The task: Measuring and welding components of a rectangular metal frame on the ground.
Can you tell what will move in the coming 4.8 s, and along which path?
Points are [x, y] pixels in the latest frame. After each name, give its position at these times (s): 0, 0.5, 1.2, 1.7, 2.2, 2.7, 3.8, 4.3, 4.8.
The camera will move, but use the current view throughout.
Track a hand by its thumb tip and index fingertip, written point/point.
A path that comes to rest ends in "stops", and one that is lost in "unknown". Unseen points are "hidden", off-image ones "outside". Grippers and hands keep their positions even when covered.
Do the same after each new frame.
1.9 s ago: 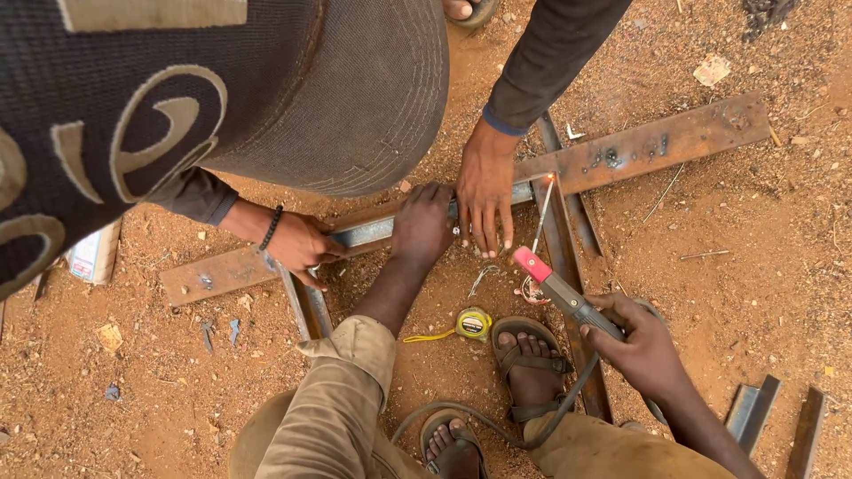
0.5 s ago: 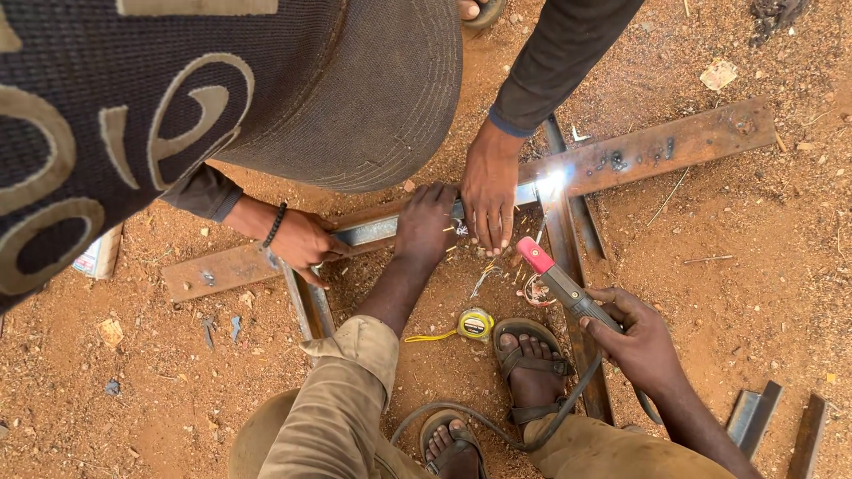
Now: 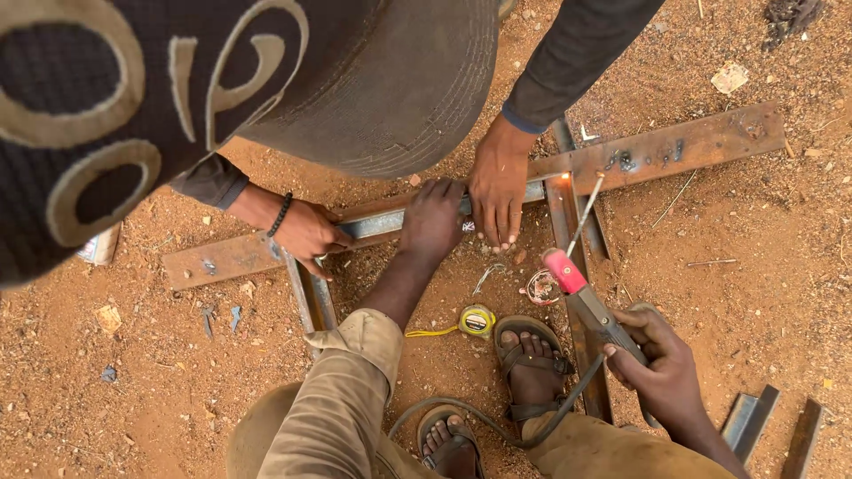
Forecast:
welding electrode holder with red tip: [591, 306] [601, 353] [483, 367] [422, 355] [422, 353] [422, 354] [455, 336] [403, 307] [369, 278]
left hand: [453, 218]/[458, 189] [456, 218]/[459, 192] [316, 335]/[305, 305] [304, 296]/[278, 266] [304, 240]/[295, 239] [302, 248]/[294, 230] [338, 365]/[308, 341] [343, 363]/[311, 333] [343, 361]/[310, 334]
right hand: [608, 348]/[609, 316] [626, 383]/[616, 346] [518, 384]/[498, 349] [453, 378]/[432, 342] [455, 379]/[433, 343] [453, 379]/[433, 342] [493, 347]/[462, 320] [437, 320]/[408, 287] [404, 291]/[387, 252]

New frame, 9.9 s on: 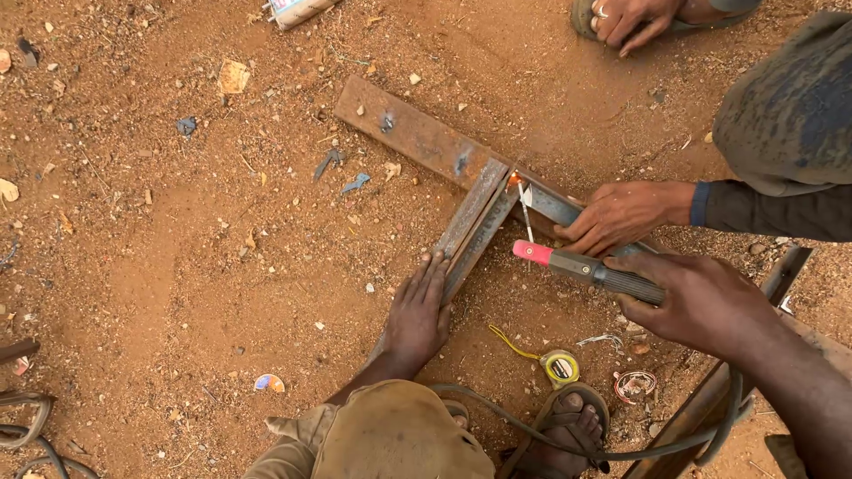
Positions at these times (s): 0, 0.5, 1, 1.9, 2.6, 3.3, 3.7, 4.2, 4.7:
welding electrode holder with red tip: [582, 267] [575, 262] [578, 268] [632, 431] outside outside [185, 441] [122, 435] [122, 435]
yellow tape measure: [560, 367] [560, 367] [560, 367] [560, 367] outside outside outside outside outside
left hand: [448, 309]/[443, 263] [451, 312]/[442, 263] [451, 312]/[442, 263] [506, 363]/[533, 338] outside/[431, 468] outside outside outside outside
right hand: [626, 316]/[617, 263] [619, 309]/[615, 259] [634, 324]/[626, 273] outside/[670, 441] outside unknown

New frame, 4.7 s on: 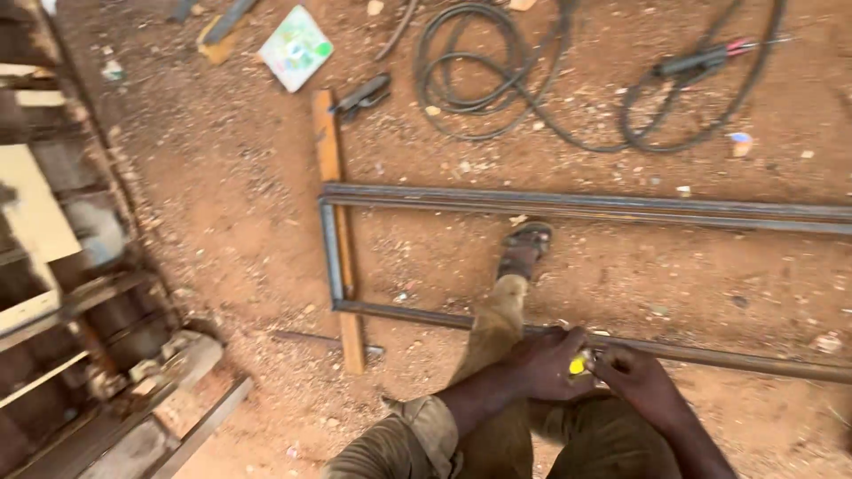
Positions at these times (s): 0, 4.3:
yellow tape measure: [580, 365] [299, 324]
left hand: [594, 387]/[586, 346] [455, 330]/[462, 330]
right hand: [593, 363]/[603, 374] [311, 304]/[311, 303]

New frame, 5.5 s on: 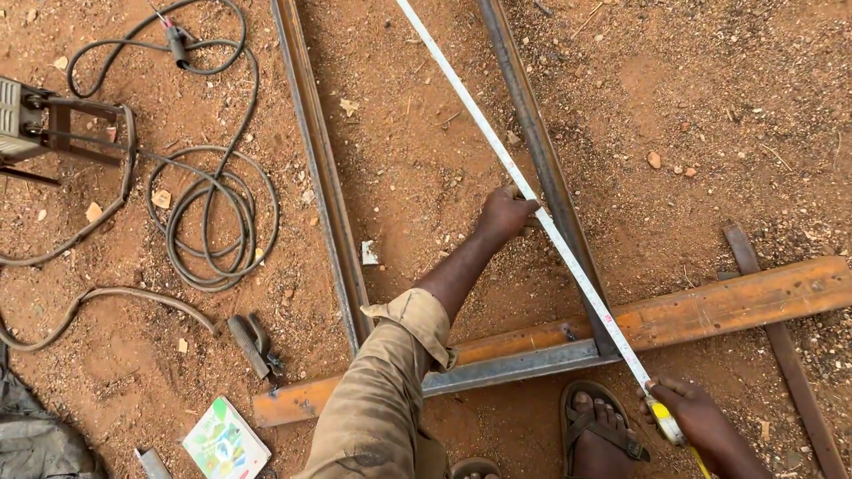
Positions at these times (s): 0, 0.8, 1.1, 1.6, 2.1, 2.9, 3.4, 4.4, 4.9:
yellow tape measure: [664, 419] [658, 418] [652, 420] [646, 414] [657, 414] [660, 415] [659, 413] [659, 416] [499, 439]
left hand: [533, 204]/[532, 200] [545, 239]/[546, 239] [568, 276]/[564, 283] [555, 275]/[556, 274] [568, 284]/[567, 289] [593, 311]/[590, 319] [592, 312]/[589, 320] [590, 313]/[588, 321] [476, 406]/[478, 406]
right hand: [656, 386]/[645, 395] [641, 381]/[635, 393] [630, 384]/[623, 400] [627, 379]/[617, 390] [633, 381]/[623, 396] [635, 380]/[624, 398] [634, 380]/[624, 399] [633, 382]/[621, 400] [521, 405]/[515, 437]

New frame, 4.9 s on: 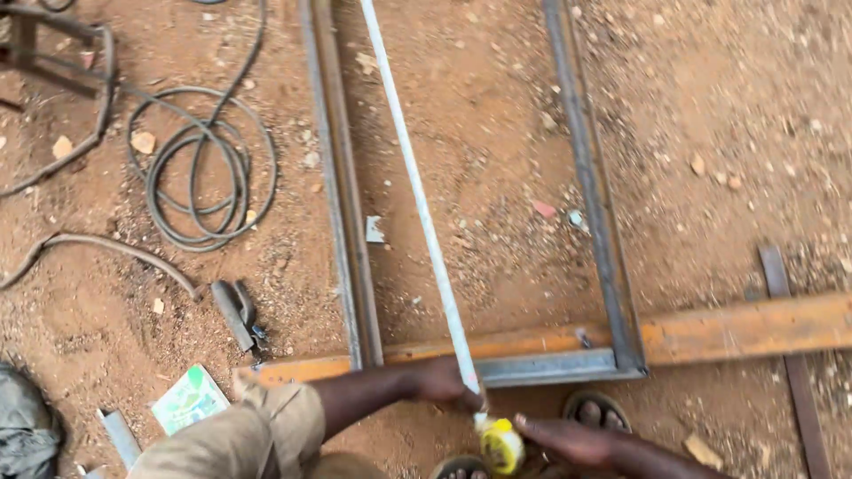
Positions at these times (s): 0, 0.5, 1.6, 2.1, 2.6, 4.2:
yellow tape measure: [501, 444] [353, 451] [367, 429] [370, 429] [370, 427] outside
left hand: [480, 408]/[481, 408] [350, 419]/[360, 424] [360, 402]/[359, 397] [361, 402]/[361, 396] [362, 400]/[359, 393] outside/[412, 450]
right hand: [527, 411]/[515, 442] [437, 241]/[438, 253] [491, 360]/[494, 358] [485, 361]/[494, 360] [487, 361]/[496, 358] [356, 343]/[358, 379]

